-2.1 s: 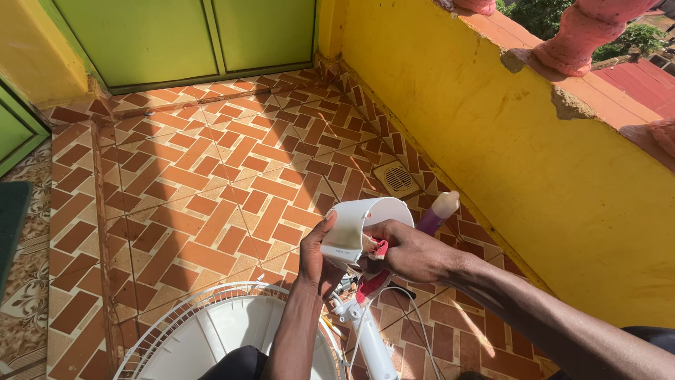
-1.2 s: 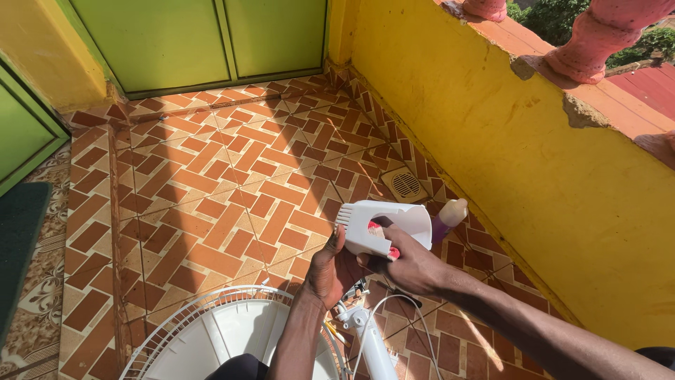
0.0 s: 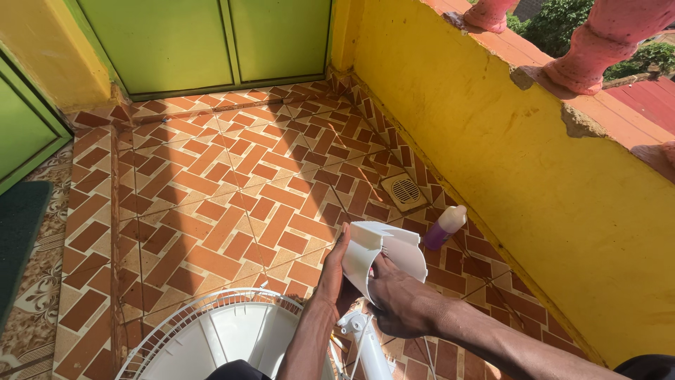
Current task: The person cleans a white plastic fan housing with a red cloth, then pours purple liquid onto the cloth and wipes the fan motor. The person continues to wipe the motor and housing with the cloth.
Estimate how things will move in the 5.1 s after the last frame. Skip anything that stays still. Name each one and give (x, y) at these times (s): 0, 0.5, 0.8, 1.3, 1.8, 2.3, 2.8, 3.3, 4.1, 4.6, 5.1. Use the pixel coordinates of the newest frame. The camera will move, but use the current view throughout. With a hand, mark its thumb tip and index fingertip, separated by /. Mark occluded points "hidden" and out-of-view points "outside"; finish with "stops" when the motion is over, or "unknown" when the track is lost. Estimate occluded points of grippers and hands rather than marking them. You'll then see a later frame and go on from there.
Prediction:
white plastic fan motor housing: (382, 253) (372, 258) (367, 257) (370, 250) (367, 248) (369, 253) (368, 233) (372, 253) (360, 252) (367, 271) (368, 262)
red and white cloth: hidden hidden hidden hidden hidden hidden (355, 241) (358, 250) (354, 264) (361, 267) (370, 258)
left hand: (344, 223)/(371, 236) (345, 233)/(362, 235) (337, 224)/(362, 236) (332, 233)/(358, 235) (334, 222)/(354, 229) (337, 221)/(362, 233) (337, 225)/(346, 208) (337, 226)/(363, 233) (324, 233)/(355, 236) (343, 241)/(364, 253) (344, 235)/(375, 250)
right hand: (371, 309)/(364, 280) (361, 343)/(363, 283) (374, 311)/(372, 270) (347, 315)/(348, 266) (369, 300)/(359, 280) (376, 310)/(374, 303) (359, 281)/(345, 246) (377, 310)/(367, 284) (357, 318)/(349, 277) (350, 349)/(350, 287) (358, 329)/(356, 280)

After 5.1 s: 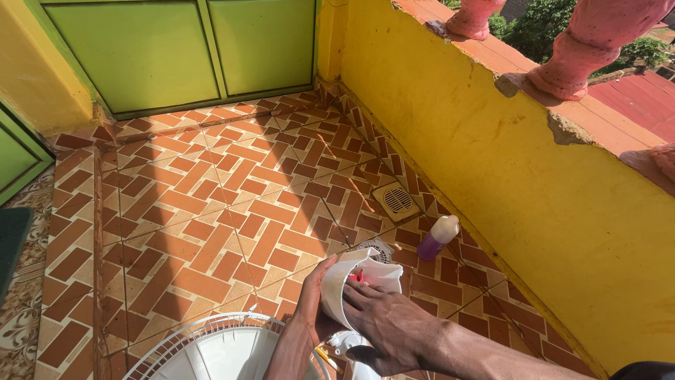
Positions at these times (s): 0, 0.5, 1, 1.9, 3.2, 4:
white plastic fan motor housing: (356, 281) (361, 292) (364, 298) (363, 281) (359, 266) (351, 264)
red and white cloth: (358, 278) (368, 287) (378, 295) hidden hidden hidden
left hand: (330, 254)/(363, 268) (341, 261)/(364, 276) (347, 265)/(365, 283) (331, 257)/(353, 266) (320, 250)/(340, 253) (314, 245)/(338, 252)
right hand: (348, 356)/(345, 302) (393, 342)/(378, 313) (390, 356)/(368, 329) (369, 343)/(359, 312) (342, 320)/(338, 292) (352, 315)/(335, 295)

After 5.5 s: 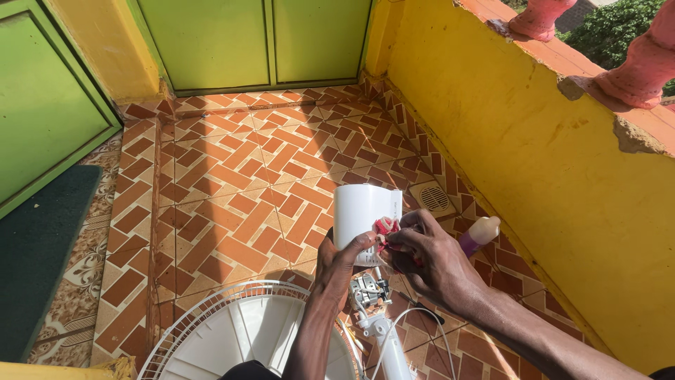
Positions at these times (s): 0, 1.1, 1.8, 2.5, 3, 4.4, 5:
white plastic fan motor housing: (365, 217) (367, 224) (362, 225) (362, 223) (370, 243) (342, 234) (354, 237)
red and white cloth: (390, 234) (395, 209) (400, 218) (408, 202) (399, 219) (384, 226) (382, 234)
left hand: (370, 240)/(367, 232) (370, 239)/(356, 222) (348, 236)/(362, 231) (332, 229)/(360, 225) (366, 235)/(345, 216) (337, 228)/(319, 231) (337, 232)/(362, 225)
right hand: (406, 262)/(392, 239) (407, 246)/(390, 197) (397, 219)/(391, 225) (398, 214)/(405, 200) (385, 230)/(396, 220) (383, 226)/(384, 231) (376, 227)/(376, 198)

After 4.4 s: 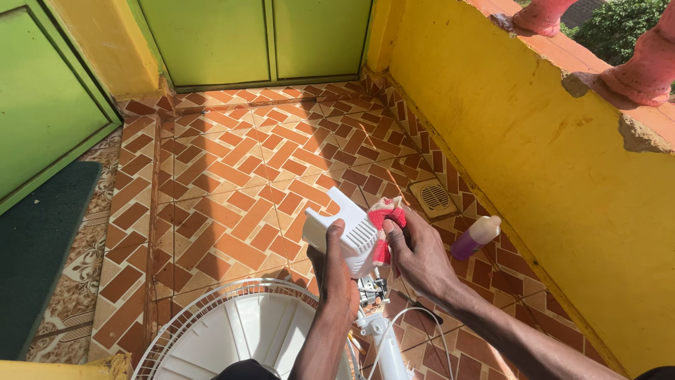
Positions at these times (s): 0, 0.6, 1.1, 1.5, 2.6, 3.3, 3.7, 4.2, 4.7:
white plastic fan motor housing: (344, 232) (356, 236) (339, 232) (378, 245) (374, 254) (344, 243) (347, 232) (349, 243) (359, 238)
red and white cloth: (386, 224) (385, 232) (362, 247) (414, 216) (406, 223) (390, 253) (368, 262) (377, 255) (367, 255)
left hand: (338, 226)/(320, 229) (339, 231)/(364, 223) (316, 233)/(344, 226) (347, 248)/(366, 232) (324, 227)/(349, 224) (316, 220)/(306, 233) (325, 220)/(315, 226) (325, 222)/(321, 233) (337, 222)/(329, 236)
right hand: (386, 224)/(387, 229) (378, 226)/(378, 196) (358, 254)/(358, 211) (415, 192)/(383, 209) (401, 211)/(383, 215) (397, 283)/(385, 232) (384, 311)/(362, 268) (395, 303)/(364, 258) (378, 321)/(354, 279)

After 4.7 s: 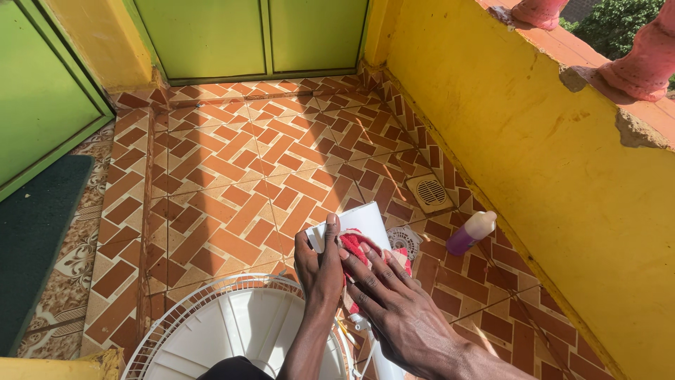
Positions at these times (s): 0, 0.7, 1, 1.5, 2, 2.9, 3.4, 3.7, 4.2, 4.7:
white plastic fan motor housing: (354, 234) (361, 248) (379, 261) (373, 263) (334, 245) (369, 282) (370, 273) (364, 248) (355, 255) (364, 254)
red and white cloth: (362, 251) (386, 234) (419, 236) (396, 239) (378, 248) (389, 261) (405, 306) (404, 274) (373, 236) (415, 236)
left hand: (331, 218)/(324, 231) (357, 228)/(351, 240) (338, 228)/(363, 230) (333, 229)/(340, 251) (285, 223)/(314, 220) (340, 234)/(349, 274) (319, 232)/(334, 262) (315, 218)/(340, 258) (341, 224)/(374, 217) (332, 233)/(358, 226)
right hand: (372, 318)/(348, 276) (372, 256)/(402, 206) (413, 224)/(388, 234) (400, 228)/(378, 247) (378, 278)/(369, 243) (379, 263)/(401, 238) (409, 245)/(374, 269) (413, 219)/(379, 243) (367, 290)/(368, 233) (414, 217)/(413, 236)

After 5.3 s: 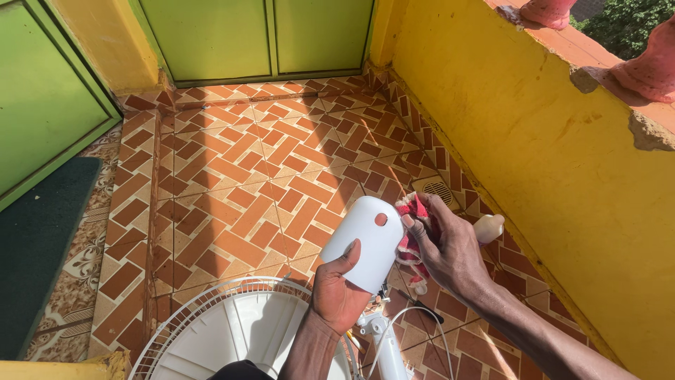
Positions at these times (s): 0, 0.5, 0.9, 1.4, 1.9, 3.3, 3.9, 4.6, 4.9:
white plastic fan motor housing: (363, 243) (359, 240) (361, 241) (360, 244) (357, 246) (391, 260) (381, 255) (392, 258) (396, 260)
red and white cloth: (412, 232) (394, 241) (395, 238) (396, 224) (388, 229) (443, 265) (422, 274) (435, 254) (420, 221)
left hand: (351, 241)/(369, 226) (348, 232)/(377, 225) (348, 232)/(373, 227) (357, 239)/(391, 234) (368, 244)/(382, 236) (383, 278)/(386, 245) (352, 242)/(365, 236) (387, 271)/(392, 256) (403, 289)/(387, 264)
right hand: (407, 226)/(415, 201) (404, 275)/(387, 237) (406, 271)/(395, 236) (406, 256)/(384, 215) (395, 256)/(381, 218) (433, 220)/(406, 228) (422, 216)/(396, 227) (427, 216)/(411, 220) (417, 233)/(413, 217)

